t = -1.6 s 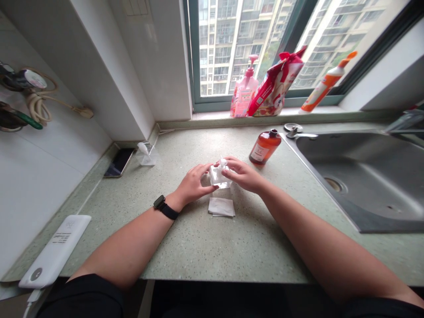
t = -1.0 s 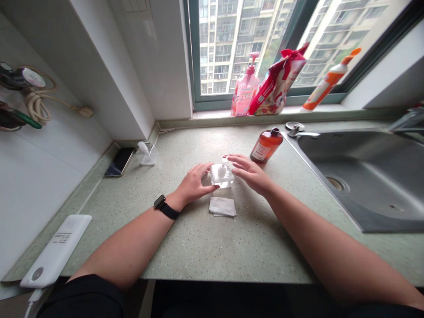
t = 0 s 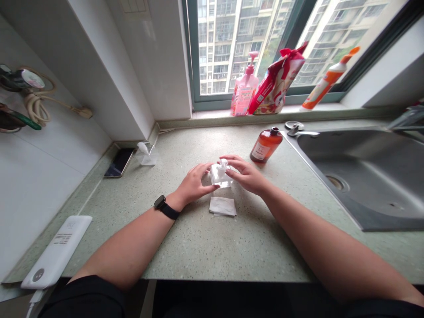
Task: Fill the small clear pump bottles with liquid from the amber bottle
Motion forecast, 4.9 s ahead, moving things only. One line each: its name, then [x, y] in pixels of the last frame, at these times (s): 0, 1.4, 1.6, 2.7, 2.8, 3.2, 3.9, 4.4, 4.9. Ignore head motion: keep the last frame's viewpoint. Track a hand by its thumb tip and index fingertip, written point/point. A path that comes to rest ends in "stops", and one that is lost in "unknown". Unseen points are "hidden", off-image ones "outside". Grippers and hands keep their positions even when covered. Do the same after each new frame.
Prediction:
small clear pump bottle: [221, 174] [258, 159] [290, 150] stops
left hand: [220, 187]/[217, 167] [214, 177]/[210, 160] [213, 176]/[210, 161] [213, 177]/[213, 167] [213, 177]/[213, 168] [213, 178]/[213, 168] [207, 172]/[208, 163] [162, 151]/[137, 137] [155, 153]/[132, 143]
right hand: [224, 171]/[218, 167] [270, 150]/[262, 143] [304, 137]/[294, 133] [287, 144]/[295, 145] [287, 144]/[295, 145] [295, 138]/[301, 139] [216, 189]/[212, 190] [217, 188]/[214, 191] [219, 185]/[215, 187]

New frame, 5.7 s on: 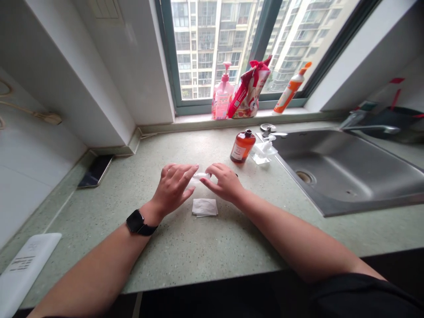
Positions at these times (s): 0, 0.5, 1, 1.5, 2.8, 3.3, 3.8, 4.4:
small clear pump bottle: [191, 179] [192, 181] [191, 179] [188, 178] [188, 176] [188, 177] [187, 177] [180, 172]
white pump head with tube: [204, 176] [205, 176] [204, 174] [201, 171] [202, 168] [202, 169] [208, 170] [217, 167]
left hand: [191, 185]/[198, 168] [196, 187]/[198, 168] [196, 185]/[195, 164] [193, 183]/[192, 161] [193, 182]/[189, 161] [194, 182]/[190, 161] [191, 182]/[192, 163] [185, 177]/[182, 158]
right hand: [199, 179]/[206, 178] [198, 179]/[205, 178] [200, 177]/[201, 173] [210, 173]/[207, 154] [203, 178]/[204, 159] [201, 178]/[204, 163] [205, 175]/[205, 170] [213, 171]/[214, 168]

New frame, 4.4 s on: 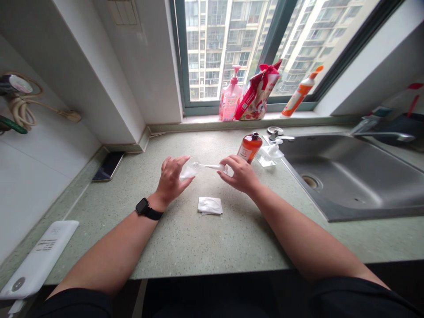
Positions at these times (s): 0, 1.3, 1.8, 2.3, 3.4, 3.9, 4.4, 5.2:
small clear pump bottle: [188, 170] [194, 171] [194, 171] [195, 171] [200, 174] stops
white pump head with tube: [223, 168] [258, 174] [257, 176] [257, 177] [252, 178] hidden hidden hidden
amber bottle: [249, 148] [249, 148] [249, 148] [249, 148] [247, 148] [233, 150] [223, 158] [223, 159]
left hand: [192, 176]/[190, 158] [196, 177]/[189, 158] [196, 177]/[189, 158] [196, 177]/[190, 159] [198, 183]/[192, 162] [198, 185]/[194, 170] [201, 187]/[196, 169] [203, 188]/[197, 169]
right hand: [219, 171]/[220, 169] [260, 181]/[256, 176] [257, 184]/[254, 177] [255, 185]/[253, 176] [239, 156]/[250, 147] [229, 161]/[238, 146] [227, 166]/[228, 150] [231, 164]/[226, 151]

